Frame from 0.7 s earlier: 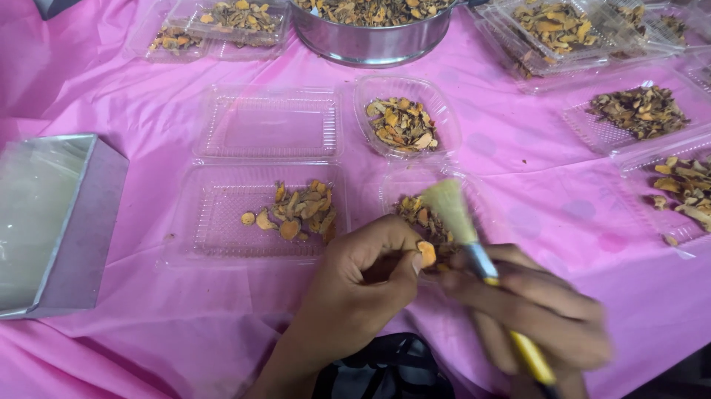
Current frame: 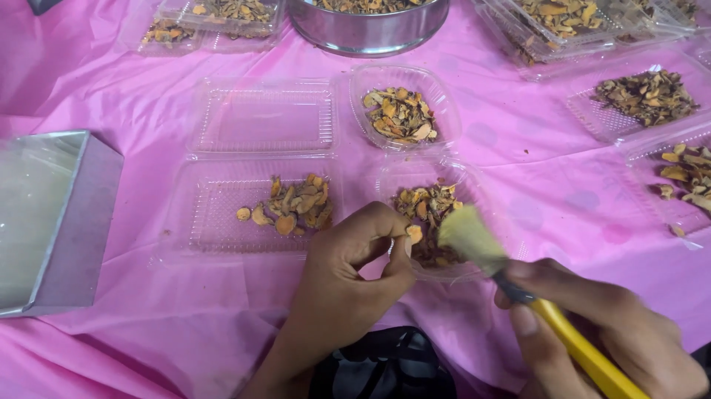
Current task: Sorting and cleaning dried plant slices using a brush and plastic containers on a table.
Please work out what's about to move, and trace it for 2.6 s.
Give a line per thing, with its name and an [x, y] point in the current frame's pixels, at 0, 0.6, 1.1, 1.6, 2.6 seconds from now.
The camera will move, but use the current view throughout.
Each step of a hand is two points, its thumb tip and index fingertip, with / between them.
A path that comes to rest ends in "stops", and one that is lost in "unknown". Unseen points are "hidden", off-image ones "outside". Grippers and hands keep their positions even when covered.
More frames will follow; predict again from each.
yellow-handled brush: [539, 306] [501, 315] [538, 208] [506, 220] [465, 225]
round orange dried plant slice: [413, 234] [403, 214] hidden hidden hidden
left hand: [409, 253]/[406, 255] [399, 226]/[402, 237] [405, 243]/[399, 251] [317, 200]/[314, 181] [358, 246]/[362, 244]
right hand: [523, 302]/[525, 260] [491, 326]/[495, 279] [525, 198]/[505, 182] [486, 205]/[464, 203] [433, 242]/[436, 234]

